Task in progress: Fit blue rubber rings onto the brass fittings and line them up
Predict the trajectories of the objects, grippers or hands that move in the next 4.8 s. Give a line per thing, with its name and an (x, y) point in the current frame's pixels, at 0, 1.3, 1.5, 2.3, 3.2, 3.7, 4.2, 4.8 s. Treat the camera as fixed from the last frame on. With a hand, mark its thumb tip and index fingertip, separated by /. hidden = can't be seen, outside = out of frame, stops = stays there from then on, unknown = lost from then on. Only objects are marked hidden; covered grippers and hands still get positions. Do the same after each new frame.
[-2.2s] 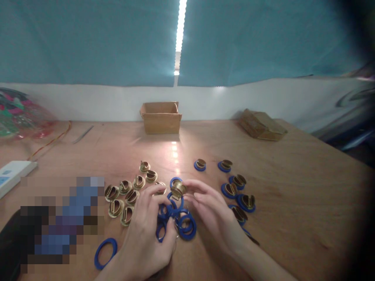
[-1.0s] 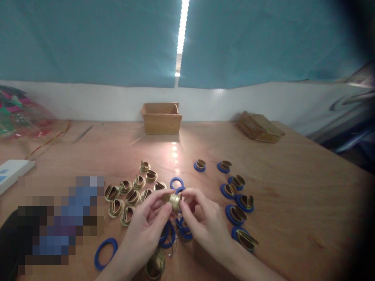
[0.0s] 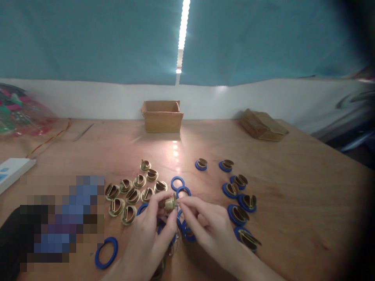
brass fitting: (171, 204) (167, 194) (157, 189) (158, 190) (165, 170) hidden hidden (166, 171)
brass fitting: (202, 162) (202, 162) (202, 162) (202, 162) (202, 162) (202, 164) (188, 184) (166, 200)
blue rubber ring: (201, 165) (201, 165) (201, 165) (201, 165) (201, 165) (202, 166) (191, 184) (166, 197)
left hand: (173, 211)/(174, 196) (169, 203)/(165, 188) (164, 196)/(155, 184) (161, 196)/(159, 181) (171, 170)/(170, 163) (206, 162)/(206, 156) (184, 181)/(181, 188) (178, 200)/(176, 198)
right hand: (183, 208)/(176, 206) (189, 195)/(197, 218) (183, 197)/(191, 215) (175, 213)/(195, 234) (192, 191)/(193, 199) (191, 193)/(193, 204) (189, 188)/(189, 193) (181, 212)/(175, 199)

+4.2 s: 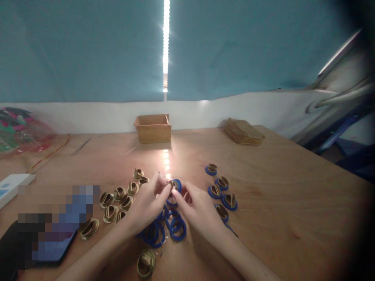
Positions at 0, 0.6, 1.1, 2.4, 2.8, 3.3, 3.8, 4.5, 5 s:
brass fitting: (173, 186) (153, 200) (157, 202) (163, 201) (164, 199) (163, 200) (164, 198) (163, 199) (163, 204)
blue rubber ring: (175, 186) (153, 198) (157, 199) (164, 199) (164, 197) (164, 201) (163, 197) (163, 199) (162, 204)
left hand: (171, 184)/(167, 191) (164, 201)/(163, 199) (164, 209)/(165, 191) (160, 209)/(160, 201) (158, 206)/(160, 198) (158, 208)/(160, 201) (156, 206)/(156, 201) (158, 208)/(157, 205) (159, 215)/(158, 216)
right hand: (175, 190)/(176, 196) (167, 211)/(162, 200) (171, 208)/(165, 197) (175, 203)/(168, 200) (176, 202)/(169, 197) (174, 203)/(167, 200) (169, 205)/(169, 193) (171, 205)/(170, 194) (172, 209)/(167, 200)

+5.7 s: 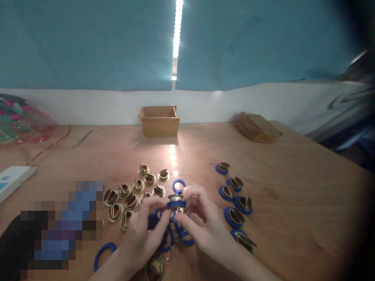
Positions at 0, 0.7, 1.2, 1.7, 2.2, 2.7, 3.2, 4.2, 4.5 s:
brass fitting: (176, 203) (178, 205) (177, 201) (174, 200) (170, 209) (168, 205) (168, 207) (168, 205) (174, 208)
blue rubber ring: (176, 205) (176, 216) (174, 212) (165, 214) hidden hidden hidden hidden hidden
left hand: (165, 211)/(163, 203) (165, 216)/(170, 217) (168, 213)/(174, 205) (168, 210)/(173, 198) (169, 210)/(175, 199) (170, 210)/(176, 199) (164, 207)/(178, 198) (170, 215)/(171, 193) (168, 221)/(172, 199)
right hand: (178, 213)/(183, 205) (174, 220)/(185, 219) (183, 202)/(183, 205) (179, 204)/(180, 205) (175, 218)/(173, 211) (178, 211)/(176, 206) (183, 201)/(186, 202) (179, 204)/(176, 198) (175, 212)/(171, 201)

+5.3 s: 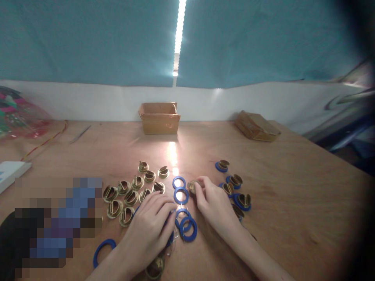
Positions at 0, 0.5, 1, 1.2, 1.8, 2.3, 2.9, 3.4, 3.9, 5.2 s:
brass fitting: (227, 187) (227, 188) (227, 188) (217, 175) (172, 208) (171, 205) (173, 208) (169, 208) stops
blue rubber ring: (226, 189) (226, 190) (225, 190) (211, 175) (171, 206) (170, 201) (171, 203) (168, 203) (169, 207) (170, 207)
left hand: (172, 213)/(180, 212) (172, 210)/(179, 212) (172, 210)/(179, 211) (171, 209)/(177, 208) (174, 204)/(181, 193) (172, 207)/(176, 192) (182, 226)/(179, 196) (180, 223)/(175, 197) (178, 226)/(178, 202) (177, 221)/(180, 200)
right hand: (198, 183)/(195, 186) (205, 179)/(203, 181) (233, 181)/(229, 180) (222, 170)/(223, 170) (180, 214)/(178, 208) (179, 207)/(177, 194) (182, 207)/(178, 196) (181, 210)/(174, 199) (185, 209)/(178, 203) (184, 207)/(180, 210)

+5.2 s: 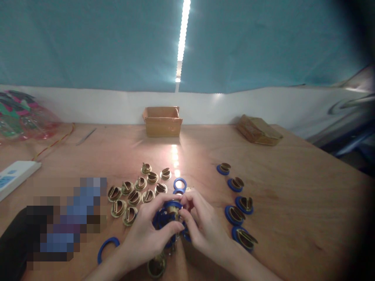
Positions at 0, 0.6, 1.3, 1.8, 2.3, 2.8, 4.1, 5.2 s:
brass fitting: (173, 209) (172, 204) (178, 203) (186, 190) (175, 207) (174, 212) (169, 205) (183, 217)
blue rubber ring: (173, 205) (172, 206) (173, 213) (164, 208) hidden hidden hidden hidden
left hand: (179, 222)/(182, 201) (179, 214)/(180, 197) (170, 207)/(174, 205) (165, 201)/(171, 198) (169, 208)/(180, 196) (175, 217)/(182, 207) (168, 209)/(173, 196) (181, 222)/(190, 210)
right hand: (186, 208)/(182, 210) (184, 212)/(181, 219) (180, 199)/(184, 212) (194, 188)/(196, 200) (176, 220)/(182, 228) (176, 227)/(181, 234) (194, 191)/(198, 211) (195, 260)/outside

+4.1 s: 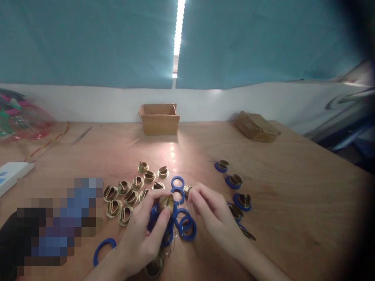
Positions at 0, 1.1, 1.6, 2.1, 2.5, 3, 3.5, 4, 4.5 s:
brass fitting: (166, 204) (180, 216) (177, 212) (176, 215) (191, 199) (196, 212) stops
brass fitting: (236, 210) (236, 210) (236, 210) (236, 210) (234, 210) (233, 210) (232, 210) (200, 190) (173, 206)
blue rubber ring: (235, 213) (235, 213) (235, 213) (235, 213) (233, 213) (232, 213) (231, 213) (195, 191) (171, 205)
left hand: (165, 208)/(170, 195) (178, 221)/(187, 209) (176, 218)/(181, 204) (175, 221)/(181, 208) (176, 221)/(180, 199) (176, 217)/(183, 218) (175, 215)/(182, 218) (175, 218)/(181, 200) (172, 210)/(179, 195)
right hand: (191, 189)/(195, 209) (192, 259)/outside (185, 197)/(194, 210) (178, 211)/(179, 217) (191, 187)/(197, 202) (196, 196)/(197, 202) (235, 213)/(241, 210) (208, 186)/(213, 199) (183, 219)/(177, 212)

